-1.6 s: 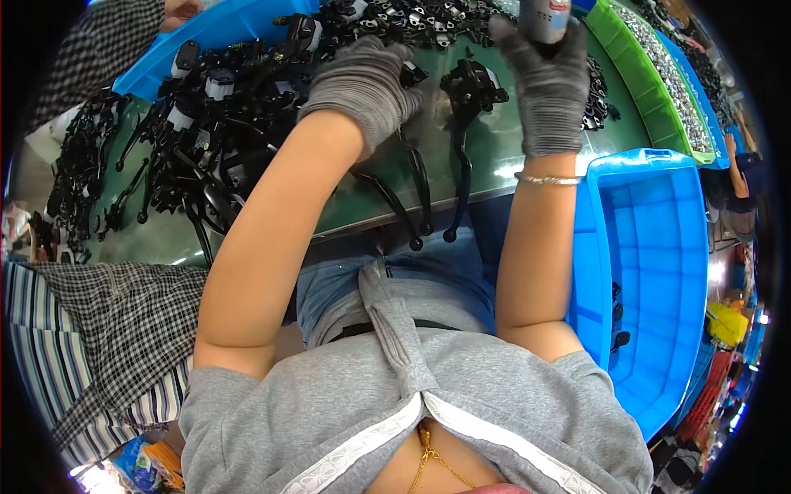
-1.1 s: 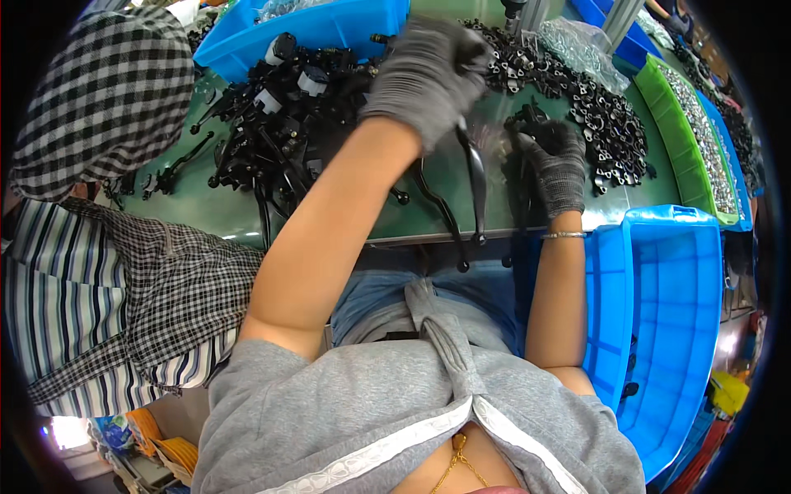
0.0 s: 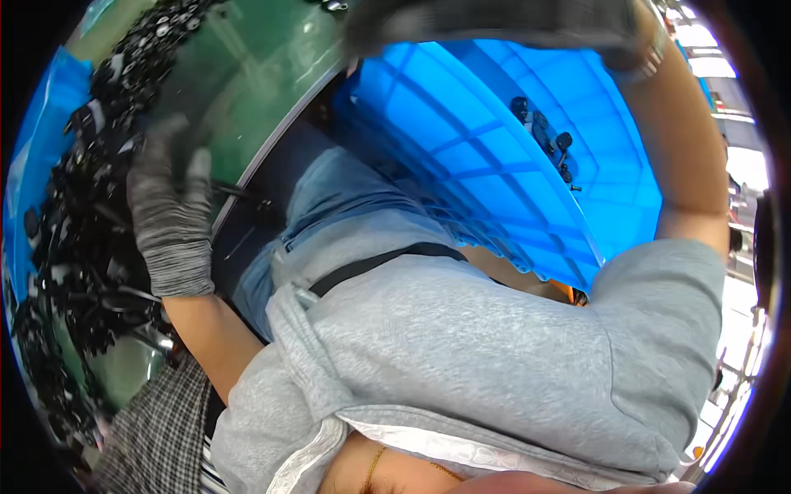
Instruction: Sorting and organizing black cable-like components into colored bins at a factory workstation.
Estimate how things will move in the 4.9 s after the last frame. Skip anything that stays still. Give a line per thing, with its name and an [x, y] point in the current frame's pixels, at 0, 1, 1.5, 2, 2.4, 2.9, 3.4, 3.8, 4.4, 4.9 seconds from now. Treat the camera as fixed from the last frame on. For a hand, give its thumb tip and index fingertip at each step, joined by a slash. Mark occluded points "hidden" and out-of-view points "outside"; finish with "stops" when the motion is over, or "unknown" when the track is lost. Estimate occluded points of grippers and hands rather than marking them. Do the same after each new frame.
bunch of black brake lever assemblies: [476, 22] [465, 128] [473, 132] [479, 129] [462, 150] [454, 127] [467, 107] [613, 58] outside [153, 51]
left hand: [198, 151]/[183, 121] [237, 146]/[224, 130] [250, 141]/[241, 127] [259, 140]/[247, 129] [252, 141]/[241, 131] [244, 136]/[231, 127] [232, 138]/[223, 126] [251, 137]/[241, 128] [245, 124]/[228, 110] [216, 135]/[195, 123]
right hand: [339, 73]/[308, 18] [495, 135]/[482, 121] [461, 181]/[468, 155] [472, 178]/[451, 166] [466, 190]/[455, 156] [451, 161]/[457, 144] [468, 138]/[469, 125] [606, 106]/[618, 75] unknown

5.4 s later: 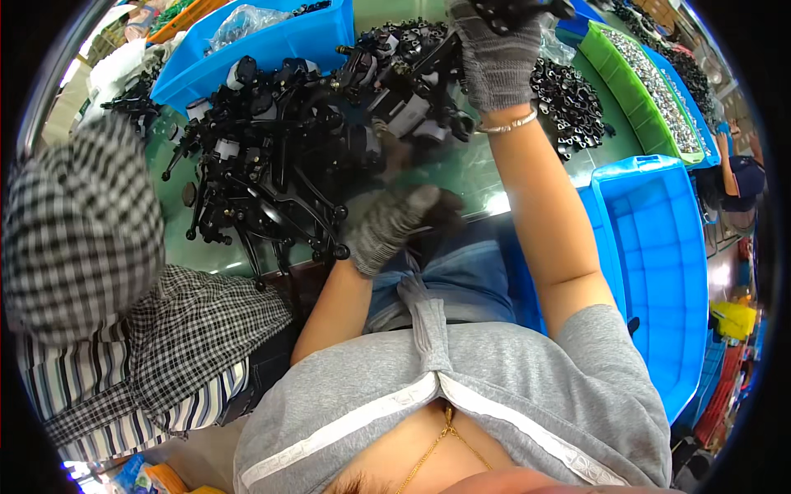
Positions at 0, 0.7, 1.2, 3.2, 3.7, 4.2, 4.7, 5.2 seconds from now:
bunch of black brake lever assemblies: [433, 74] [547, 167] [567, 193] [539, 209] [552, 223] [537, 246] [600, 153] [466, 70]
left hand: [448, 188]/[449, 183] [452, 119]/[475, 124] [460, 124]/[477, 124] [454, 118]/[476, 120] [466, 109]/[483, 110] [467, 112]/[477, 116] [460, 136]/[478, 139] [454, 198]/[441, 169]
right hand: [453, 4]/outside [497, 153]/[528, 123] [519, 187]/[542, 149] [533, 154]/[523, 131] [529, 186]/[535, 161] [547, 209]/[551, 177] [540, 187]/[536, 170] [456, 108]/[460, 66]

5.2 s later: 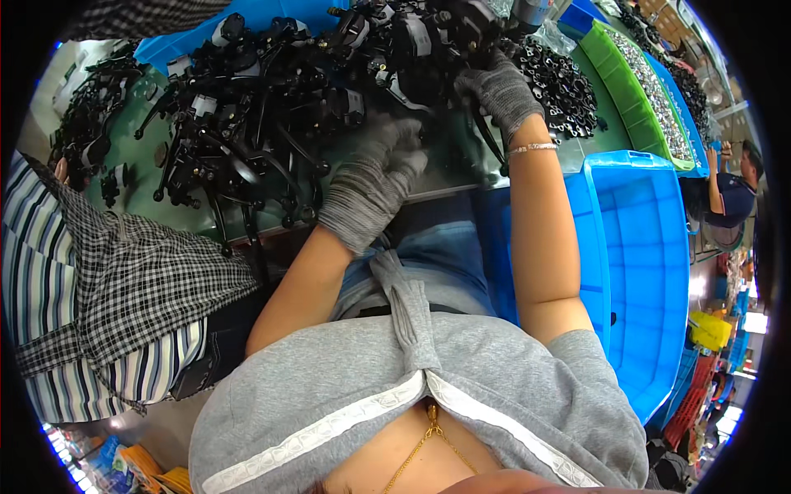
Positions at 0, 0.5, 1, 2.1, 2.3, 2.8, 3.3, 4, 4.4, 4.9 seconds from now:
grey and black power screwdriver: [528, 15] [528, 15] [528, 15] [449, 25] [444, 28] [426, 37] [411, 33] [527, 41] [529, 62] [521, 67]
black brake lever assembly: hidden hidden [404, 105] [405, 104] [406, 99] [404, 97] [408, 94] [405, 112] [412, 141] [457, 213]
left hand: [429, 166]/[419, 140] [400, 76]/[373, 31] [413, 101]/[404, 74] [426, 107]/[407, 90] [425, 106]/[410, 87] [421, 105]/[409, 85] [431, 104]/[418, 85] [436, 76]/[415, 66] [443, 130]/[433, 96] [478, 107]/[468, 86]
right hand: [438, 80]/[446, 38] [461, 83]/[475, 68] [446, 78]/[503, 42] outside outside outside outside outside [582, 9]/[538, 15] [588, 10]/[532, 2]

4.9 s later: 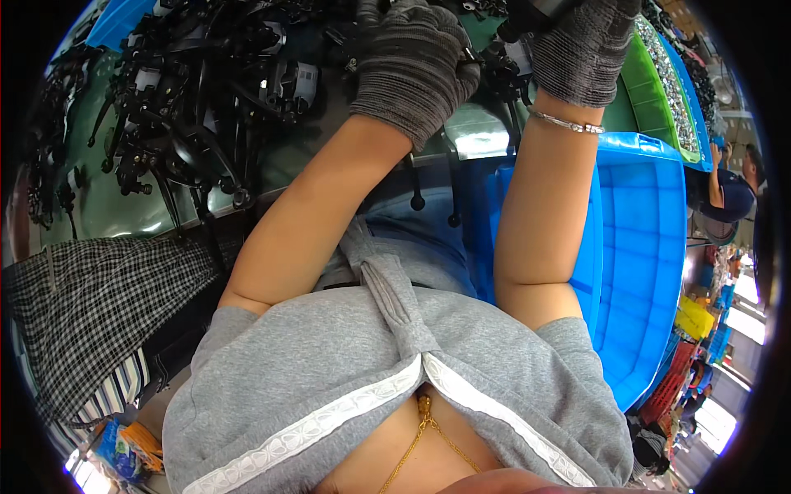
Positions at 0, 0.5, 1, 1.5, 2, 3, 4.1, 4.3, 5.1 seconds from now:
grey and black power screwdriver: [534, 12] [533, 22] [571, 49] [525, 28] [602, 15] [595, 28] [581, 25] [570, 18] [630, 22]
black brake lever assembly: [445, 93] [440, 95] [464, 117] [456, 95] [442, 79] [415, 184] stops
black brake lever assembly: [501, 68] [501, 68] [501, 68] [501, 68] [501, 68] [491, 80] [517, 83] [513, 81] [522, 68]
left hand: [464, 64]/[453, 36] [466, 82]/[457, 62] [479, 95]/[480, 67] [464, 90]/[458, 68] [470, 68]/[449, 51] [503, 85]/[489, 51] [532, 89]/[517, 62] [518, 78]/[499, 48] [527, 63]/[501, 46]

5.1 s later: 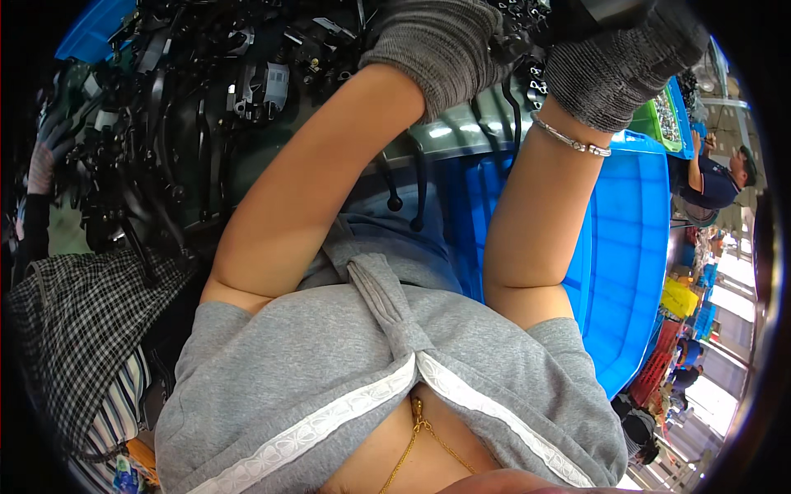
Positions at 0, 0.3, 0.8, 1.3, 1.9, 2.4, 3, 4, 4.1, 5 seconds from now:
grey and black power screwdriver: [599, 15] [564, 16] [526, 10] [642, 18] [650, 48] [570, 40] [560, 49] [628, 5] [653, 18] outside
black brake lever assembly: [494, 56] [478, 65] [473, 63] [461, 65] [453, 95] [471, 65] [480, 75] [462, 66] [466, 50] [421, 83]
black brake lever assembly: hidden hidden hidden [502, 53] [495, 65] hidden hidden hidden hidden [481, 72]
left hand: [497, 52]/[473, 35] [497, 68]/[474, 51] [484, 67]/[462, 51] [484, 57]/[456, 36] [515, 47]/[511, 30] [484, 72]/[480, 45] [490, 82]/[478, 57] [490, 64]/[465, 38] [497, 51]/[465, 26] [416, 6]/outside

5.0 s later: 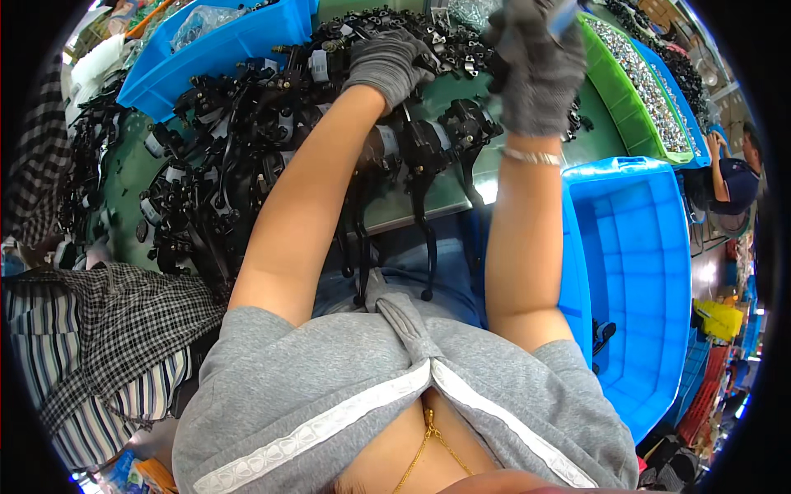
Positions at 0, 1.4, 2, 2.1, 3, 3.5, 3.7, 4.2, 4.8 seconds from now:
grey and black power screwdriver: [544, 27] [434, 13] [424, 9] [421, 8] outside [479, 11] [441, 18] [418, 27] [432, 22]
black brake lever assembly: [414, 68] [402, 61] [393, 59] [392, 58] [403, 58] [387, 75] stops
black brake lever assembly: [316, 68] [316, 68] [316, 68] [316, 68] [316, 68] [316, 68] [317, 69] [327, 58] [325, 82]
left hand: [426, 78]/[421, 51] [430, 60]/[413, 44] [428, 59]/[414, 44] [428, 59]/[415, 45] [433, 56]/[418, 44] [399, 64]/[395, 35] [346, 74]/[339, 40] [348, 70]/[328, 49] [358, 93]/[354, 51]

